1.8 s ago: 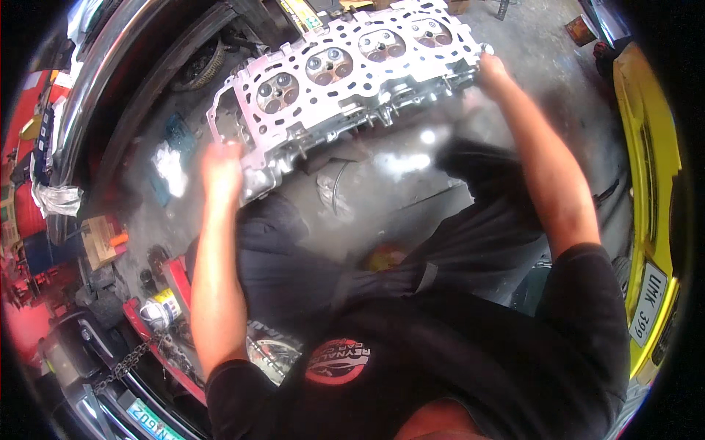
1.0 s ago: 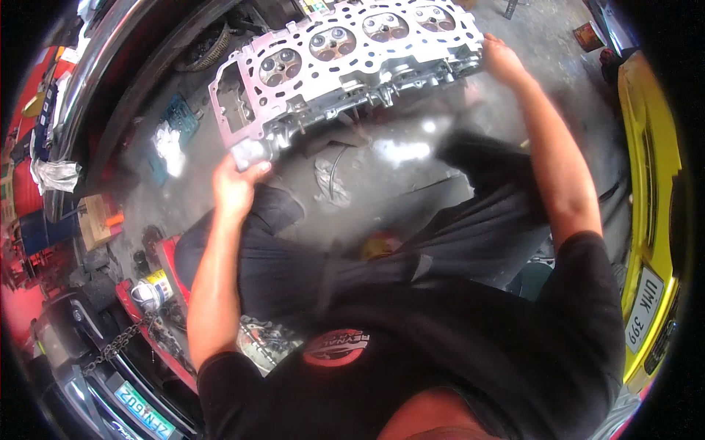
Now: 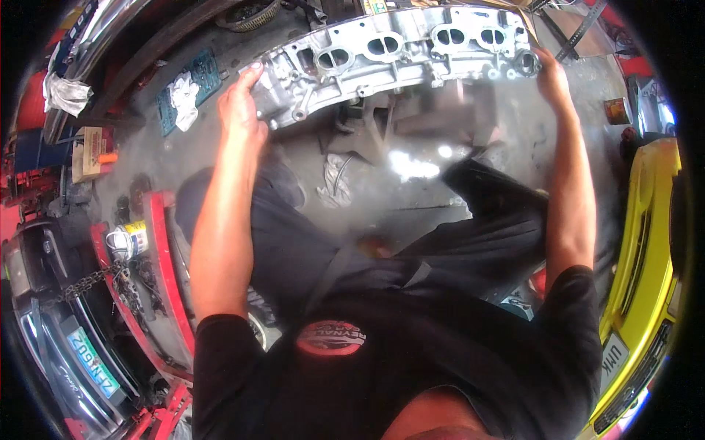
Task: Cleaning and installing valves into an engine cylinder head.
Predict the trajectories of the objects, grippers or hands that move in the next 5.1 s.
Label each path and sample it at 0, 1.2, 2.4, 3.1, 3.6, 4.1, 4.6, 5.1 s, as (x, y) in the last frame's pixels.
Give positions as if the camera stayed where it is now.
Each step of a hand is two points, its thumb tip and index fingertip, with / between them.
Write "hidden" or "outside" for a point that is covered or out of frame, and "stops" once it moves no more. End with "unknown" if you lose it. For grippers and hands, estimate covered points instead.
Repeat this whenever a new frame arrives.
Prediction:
silver aluminium engine cylinder head: (397, 57) (403, 57) (325, 39) (391, 31) (395, 35) (388, 37) (375, 34) (364, 33)
left hand: (257, 65)/(261, 65) (229, 36)/(233, 40) (163, 71)/(175, 68) outside (242, 6)/(246, 12) (246, 2)/(252, 12) (242, 2)/(247, 12) (242, 5)/(248, 18)
right hand: (541, 66)/(529, 48) (566, 94)/(565, 85) (546, 40)/(538, 22) (555, 74)/(555, 73) (537, 67)/(535, 65) (549, 66)/(544, 50) outside outside

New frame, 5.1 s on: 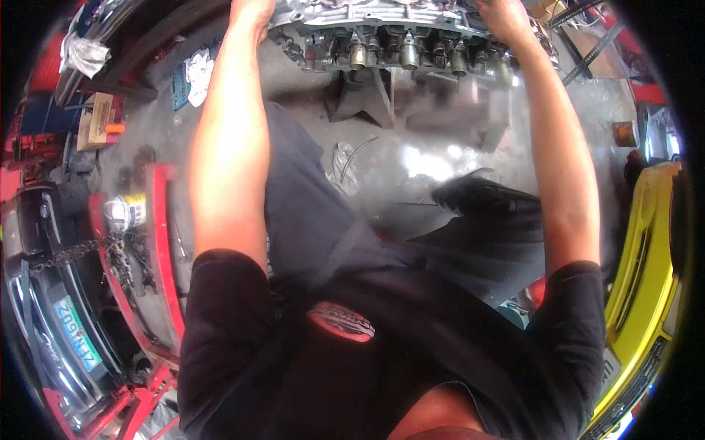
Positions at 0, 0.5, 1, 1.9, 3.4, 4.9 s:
silver aluminium engine cylinder head: (391, 24) (392, 23) (402, 25) (407, 27) (403, 16) (414, 22)
left hand: outside outside outside (339, 14)/outside (368, 18)/outside (384, 2)/outside
right hand: (484, 4)/outside outside outside outside outside outside

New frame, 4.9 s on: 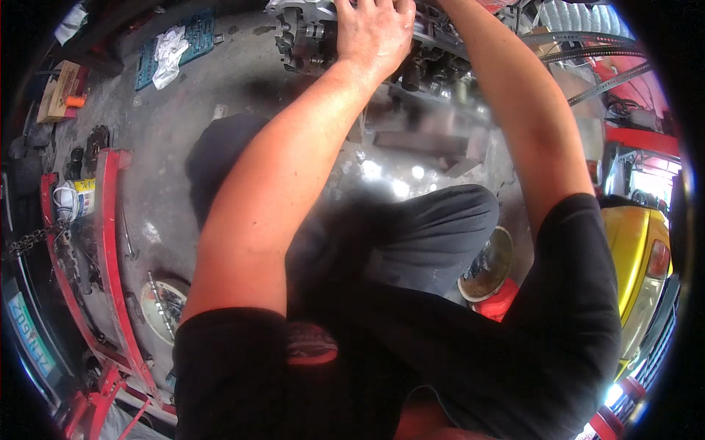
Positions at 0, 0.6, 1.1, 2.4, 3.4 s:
silver aluminium engine cylinder head: (416, 42) (413, 33) (409, 41) (435, 53) (444, 49)
left hand: (398, 17)/outside (398, 28)/(397, 6) (407, 51)/outside (436, 47)/(454, 0) (440, 52)/(448, 1)
right hand: outside outside (473, 12)/(484, 14) (475, 10)/(478, 12) (476, 11)/(478, 10)

